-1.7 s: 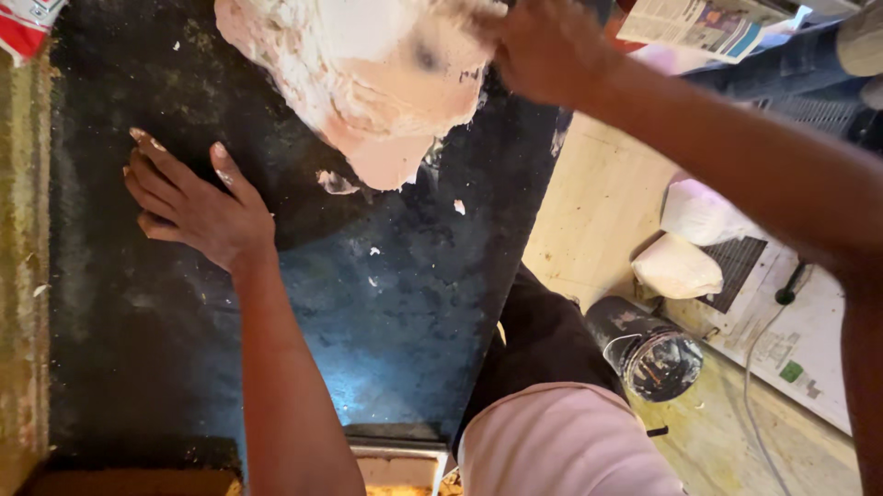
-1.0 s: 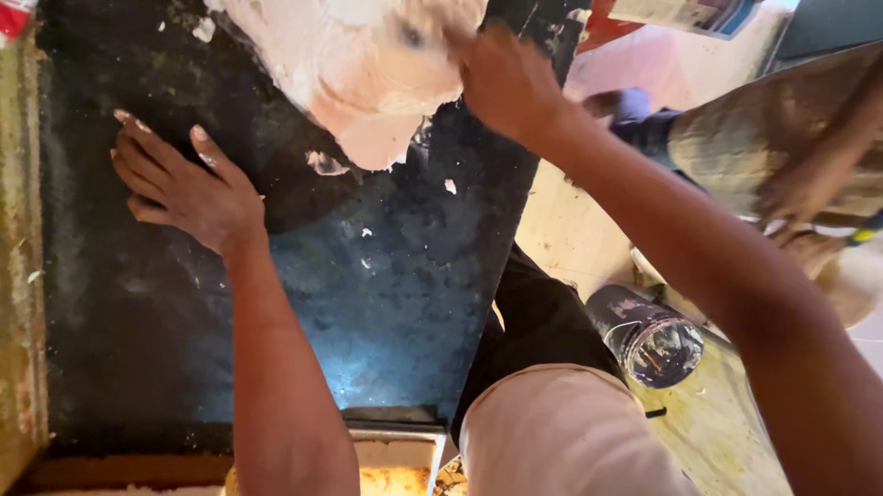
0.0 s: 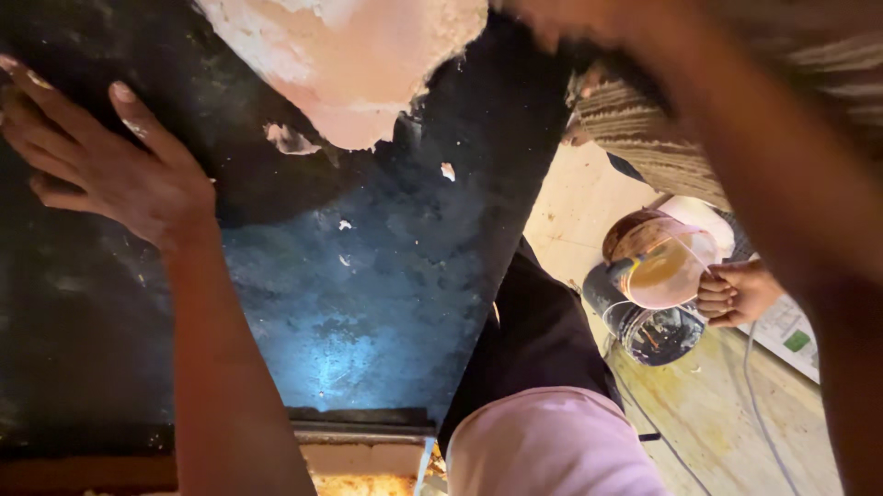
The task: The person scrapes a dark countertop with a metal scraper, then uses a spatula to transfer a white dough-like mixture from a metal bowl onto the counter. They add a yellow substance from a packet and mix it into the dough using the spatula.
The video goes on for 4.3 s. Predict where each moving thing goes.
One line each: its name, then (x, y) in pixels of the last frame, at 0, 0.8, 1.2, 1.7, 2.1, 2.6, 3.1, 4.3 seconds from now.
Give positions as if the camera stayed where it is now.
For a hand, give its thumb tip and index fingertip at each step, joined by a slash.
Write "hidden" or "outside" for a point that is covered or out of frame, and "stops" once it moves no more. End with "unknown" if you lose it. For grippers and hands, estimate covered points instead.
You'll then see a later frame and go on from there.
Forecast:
long metal spatula: (463, 19) (466, 5) (455, 40) (428, 60) (438, 56) (536, 33) (461, 160) (340, 129)
white dough-like mixture: (352, 52) (339, 58) (333, 64) (319, 46) (320, 47) (324, 56) (318, 97) (200, 67)
left hand: (124, 103)/(27, 83) (126, 98)/(32, 71) (114, 101)/(21, 73) (99, 100)/(3, 75) (90, 99)/outside (97, 113)/(2, 91) (118, 174)/(33, 161) (235, 284)/(170, 291)
right hand: (477, 41)/(472, 42) (484, 38)/(468, 19) (465, 80)/(436, 46) (434, 108)/(421, 96) (452, 104)/(440, 73) (520, 34)/outside (493, 193)/(473, 141) (383, 147)/(363, 112)

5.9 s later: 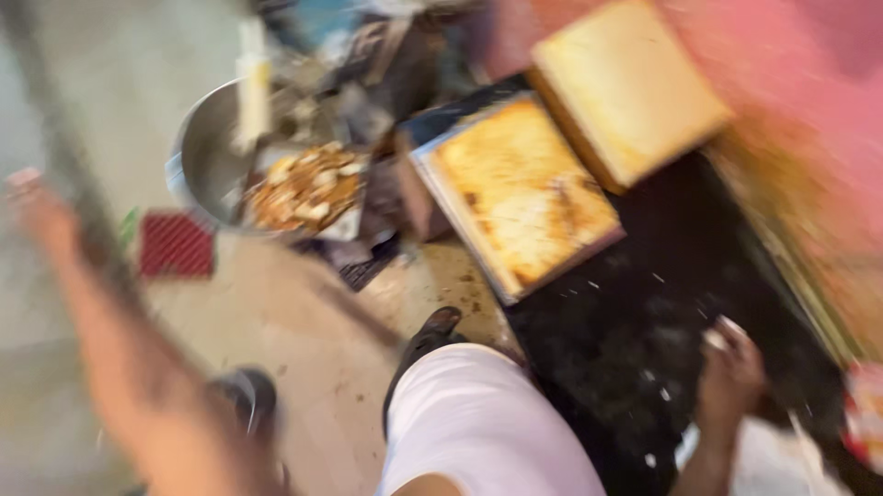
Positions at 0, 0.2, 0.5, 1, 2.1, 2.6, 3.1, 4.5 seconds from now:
long metal spatula: hidden hidden (818, 461) outside outside outside outside outside
white dough-like mixture: (766, 462) (766, 462) (766, 462) (863, 463) (833, 439) (822, 437) (854, 458) (819, 457)
left hand: (90, 179)/(39, 186) (315, 123)/(277, 100) (667, 227)/(696, 186) (758, 295)/(778, 254) (757, 284)/(777, 243) (763, 285)/(781, 243) (762, 285)/(776, 245) (755, 286)/(766, 247)
right hand: (710, 337)/(721, 321) (695, 352)/(709, 336) (736, 407)/(768, 416) outside outside outside outside outside

